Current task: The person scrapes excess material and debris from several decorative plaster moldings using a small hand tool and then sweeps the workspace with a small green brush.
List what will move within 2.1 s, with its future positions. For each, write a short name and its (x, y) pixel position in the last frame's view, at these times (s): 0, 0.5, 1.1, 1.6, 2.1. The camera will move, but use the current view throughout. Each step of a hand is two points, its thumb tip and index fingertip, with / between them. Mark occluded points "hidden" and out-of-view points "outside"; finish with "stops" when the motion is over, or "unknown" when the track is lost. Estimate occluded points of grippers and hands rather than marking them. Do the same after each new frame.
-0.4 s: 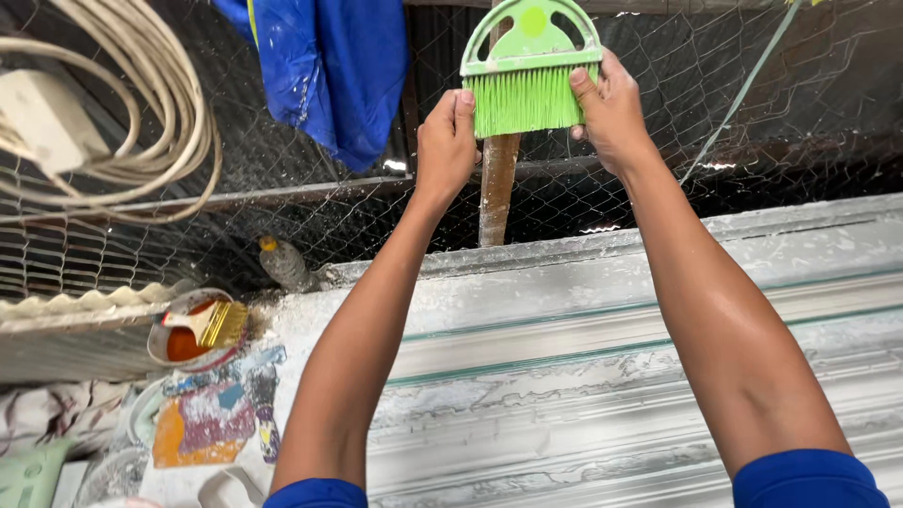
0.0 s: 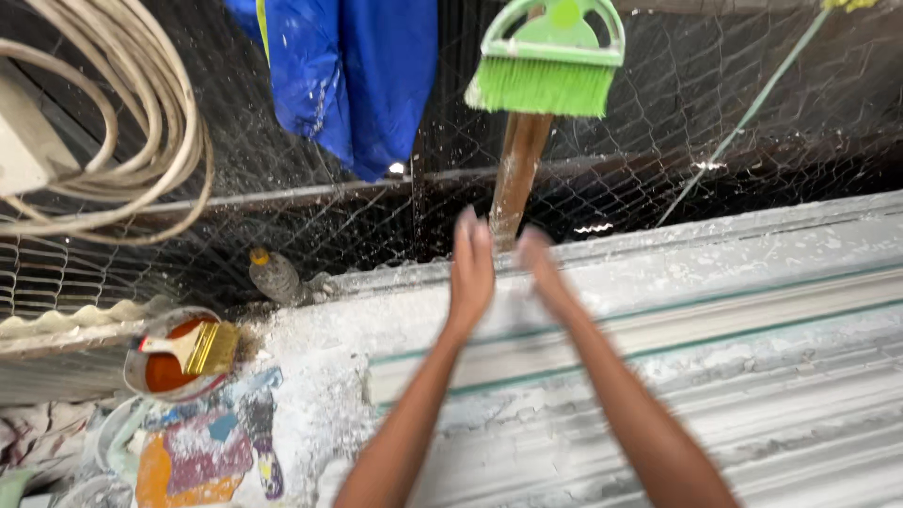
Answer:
left hand: (481, 232)/(474, 218) (341, 408)/(319, 395) (370, 383)/(347, 369) (359, 380)/(362, 378) (349, 386)/(344, 378)
right hand: (524, 228)/(516, 234) (485, 393)/(478, 387) (510, 370)/(518, 377) (510, 364)/(521, 377) (509, 361)/(524, 377)

